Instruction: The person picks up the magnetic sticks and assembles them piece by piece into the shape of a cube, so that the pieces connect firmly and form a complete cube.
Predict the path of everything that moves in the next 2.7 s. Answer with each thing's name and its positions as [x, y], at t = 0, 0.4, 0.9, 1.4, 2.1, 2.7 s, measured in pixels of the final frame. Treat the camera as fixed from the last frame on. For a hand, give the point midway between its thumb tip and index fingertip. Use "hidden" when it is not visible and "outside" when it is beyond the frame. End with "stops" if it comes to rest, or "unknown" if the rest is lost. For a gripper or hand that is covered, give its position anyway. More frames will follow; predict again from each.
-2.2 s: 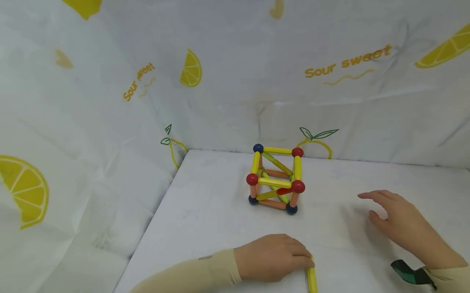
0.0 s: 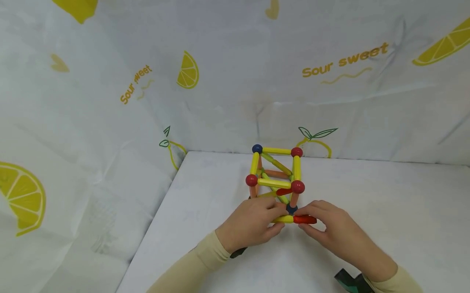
long yellow magnetic stick: [279, 218] [278, 203] [273, 163] [271, 166] stops
short red magnetic stick: [305, 219] [301, 194] [291, 154] [288, 154] stops
left hand: [292, 222] [288, 207] [282, 166] stops
right hand: [304, 225] [302, 199] [295, 159] [292, 159] [291, 159] [295, 158]

